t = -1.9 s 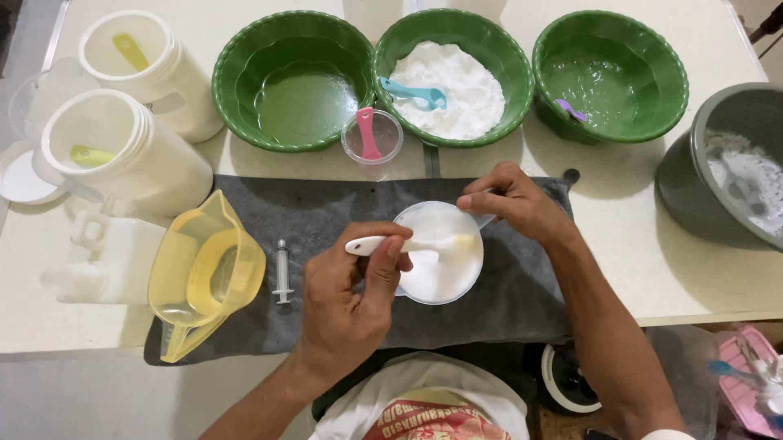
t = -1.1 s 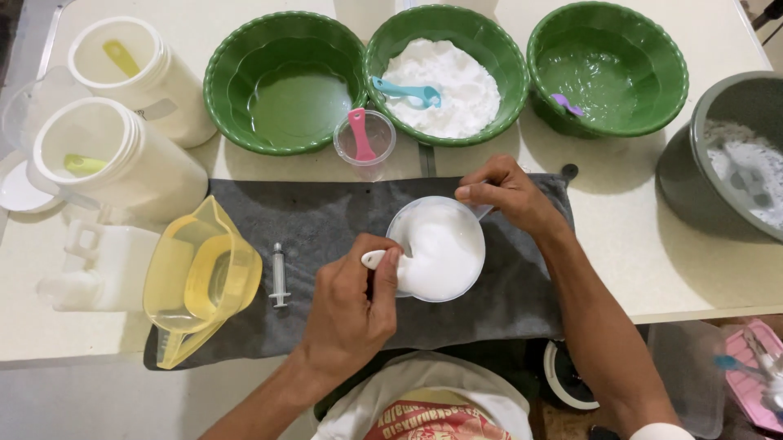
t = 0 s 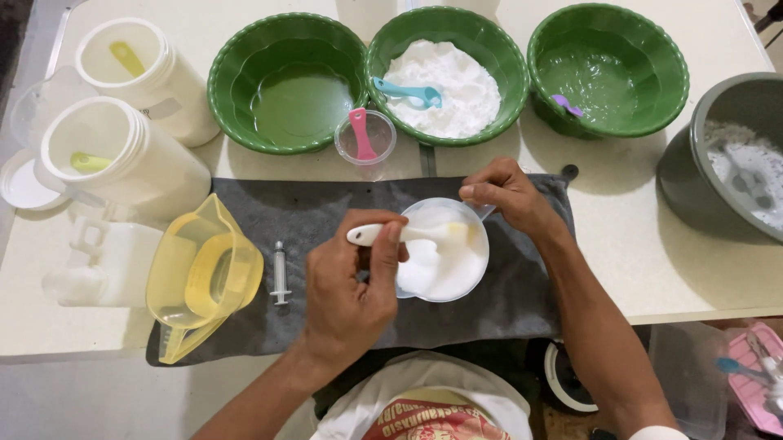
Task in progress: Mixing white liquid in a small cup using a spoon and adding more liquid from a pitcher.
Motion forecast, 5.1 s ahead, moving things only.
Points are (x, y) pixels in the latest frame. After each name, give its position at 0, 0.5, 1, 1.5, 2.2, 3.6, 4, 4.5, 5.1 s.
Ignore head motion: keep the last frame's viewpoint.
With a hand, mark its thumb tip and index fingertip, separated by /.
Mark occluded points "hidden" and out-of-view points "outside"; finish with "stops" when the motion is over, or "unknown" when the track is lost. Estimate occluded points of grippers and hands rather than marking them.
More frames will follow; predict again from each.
small clear measuring cup: (440, 249) (441, 242) (431, 227) (442, 231) (442, 235) (447, 216) (445, 227) (451, 240) (440, 227)
white plastic spoon: (406, 233) (390, 243) (421, 266) (389, 224) (420, 215) (421, 235) (425, 243) (435, 215) (450, 238)
left hand: (392, 231)/(400, 227) (390, 235)/(395, 229) (427, 282)/(435, 271) (383, 239)/(387, 225) (430, 219)/(433, 207) (422, 227)/(425, 232) (432, 251)/(431, 249) (444, 206)/(445, 212) (461, 247)/(461, 250)
right hand: (461, 192)/(486, 212) (468, 184)/(477, 206) (491, 235)/(499, 267) (501, 268)/(500, 297) (492, 267)/(492, 296) (498, 236)/(488, 260) (505, 239)/(495, 263) (494, 241)/(492, 272) (502, 237)/(504, 275)

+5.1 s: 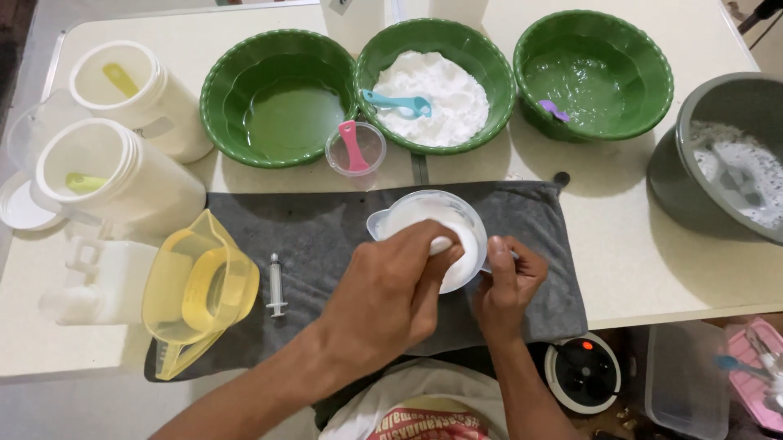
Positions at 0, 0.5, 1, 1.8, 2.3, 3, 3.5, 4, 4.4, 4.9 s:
small clear measuring cup: (433, 235) (445, 241) (428, 241) (444, 247) (440, 237) (439, 239) (445, 248) (440, 242) (436, 244) (441, 252)
white plastic spoon: (440, 246) (418, 224) (447, 252) (420, 218) (450, 255) (447, 247) (419, 220) (445, 263) (446, 256) (422, 233)
left hand: (451, 254)/(452, 257) (427, 229)/(418, 234) (454, 260)/(451, 266) (426, 220)/(432, 225) (458, 263)/(459, 269) (459, 255)/(451, 268) (424, 218)/(425, 215) (454, 272)/(453, 273) (459, 265)/(458, 271) (421, 227)/(428, 222)
right hand: (494, 242)/(498, 280) (497, 242)/(503, 278) (488, 248)/(492, 284) (495, 248)/(488, 271) (500, 247)/(507, 285) (498, 249)/(494, 282) (497, 253)/(497, 285) (498, 251)/(494, 288) (493, 254)/(497, 294) (493, 258)/(498, 295)

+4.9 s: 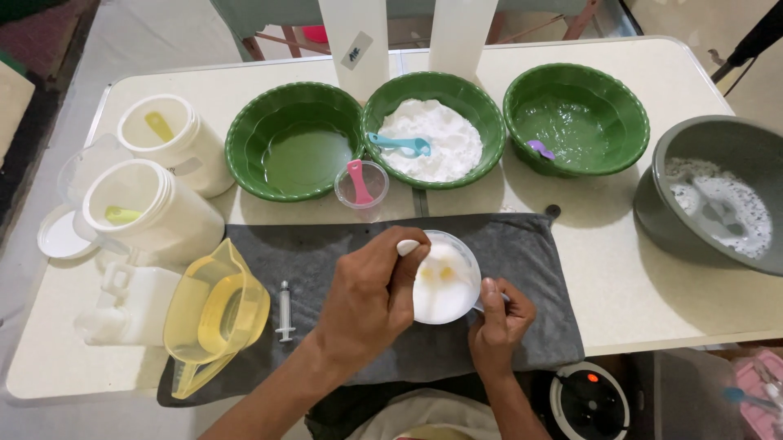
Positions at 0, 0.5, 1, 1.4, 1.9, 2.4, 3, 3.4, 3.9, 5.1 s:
white plastic spoon: (420, 257) (425, 275) (425, 279) (434, 295) (436, 277) (438, 273) (427, 261) (431, 292) (428, 305) (405, 250)
left hand: (419, 251)/(425, 248) (431, 281)/(430, 285) (434, 283)/(439, 289) (436, 296)/(448, 295) (443, 283)/(446, 280) (444, 278)/(446, 282) (423, 264)/(436, 266) (435, 292)/(445, 293) (422, 299)/(434, 309) (412, 248)/(414, 259)
right hand: (487, 283)/(494, 318) (488, 282)/(492, 318) (485, 281)/(491, 318) (486, 280)/(491, 316) (487, 280)/(488, 313) (484, 280)/(486, 312) (485, 277)/(492, 311) (485, 279)/(490, 313) (484, 279)/(488, 312) (481, 279)/(464, 299)

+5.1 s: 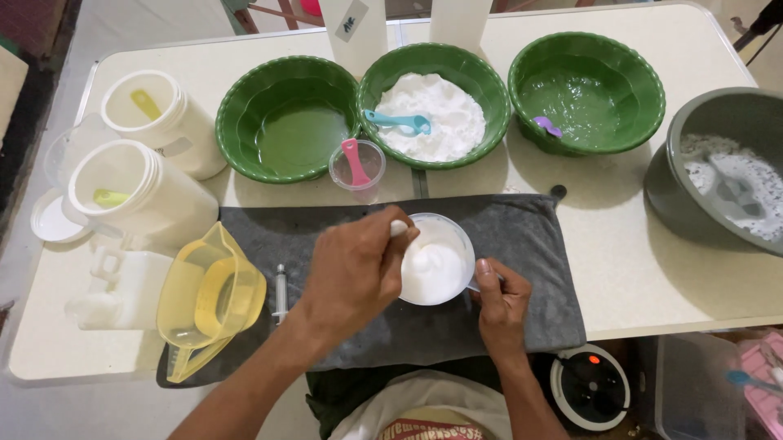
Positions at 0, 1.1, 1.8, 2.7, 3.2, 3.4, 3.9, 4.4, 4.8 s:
white plastic spoon: (401, 232) (403, 305) stops
yellow plastic pitcher: (210, 297) (210, 297) (210, 297) (208, 295) (233, 302) (262, 288) (318, 278) (334, 274) (335, 277)
left hand: (407, 230)/(409, 242) (412, 346)/(400, 256) (202, 316)/(195, 308) (181, 362)/(206, 354) (156, 370)/(188, 354) (175, 354)/(201, 343) (230, 329)/(241, 317) (261, 319)/(256, 301) (260, 322)/(247, 307)
right hand: (482, 261)/(464, 282) (486, 263)/(484, 291) (508, 257)/(469, 298) (508, 248)/(476, 288) (511, 263)/(476, 276) (509, 268)/(478, 287) (502, 268)/(479, 295) (505, 271)/(483, 302) (503, 269)/(482, 302)

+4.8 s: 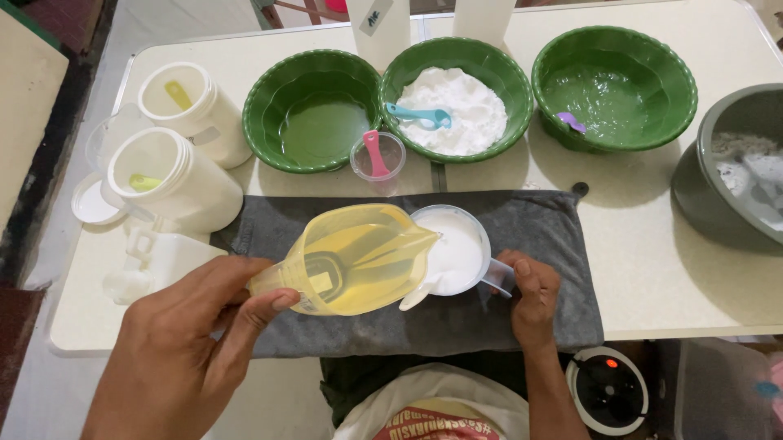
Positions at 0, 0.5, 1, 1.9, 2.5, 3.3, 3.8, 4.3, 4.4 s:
yellow plastic pitcher: (355, 260) (352, 265) (347, 265) (345, 263) (346, 263) (345, 261) (345, 260) (267, 260) (244, 266)
left hand: (284, 297)/(272, 283) (283, 301)/(272, 280) (280, 300)/(267, 280) (280, 299)/(266, 279) (282, 299)/(270, 277) (288, 295)/(273, 280) (282, 292)/(270, 275) (202, 316)/(230, 307) (197, 322)/(220, 319)
right hand: (520, 261)/(498, 294) (518, 261)/(496, 291) (505, 259)/(498, 289) stops

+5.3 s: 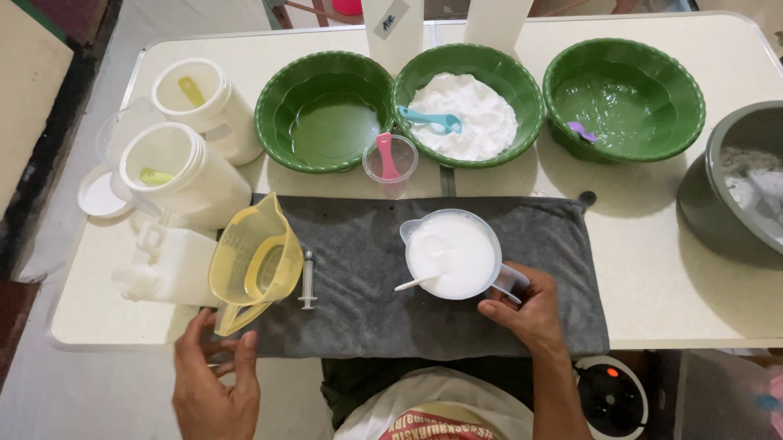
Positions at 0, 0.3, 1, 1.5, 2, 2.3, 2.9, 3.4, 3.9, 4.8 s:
white plastic spoon: (418, 281) (418, 281) (451, 257) (435, 244) (430, 242) (430, 246) (437, 231) (413, 235) (428, 256) (425, 233)
left hand: (248, 333)/(205, 310) (346, 361)/(331, 334) (474, 260)/(470, 254) (454, 240)/(444, 257) (443, 226)/(446, 244) (446, 234)/(443, 249) (439, 213)/(441, 224) (425, 221)/(427, 237) (441, 246)/(442, 266) (423, 221)/(431, 230)
right hand: (478, 302)/(499, 303) (503, 283)/(512, 304) (488, 285)/(490, 292) (493, 282)/(493, 292) (494, 278)/(500, 295) stops

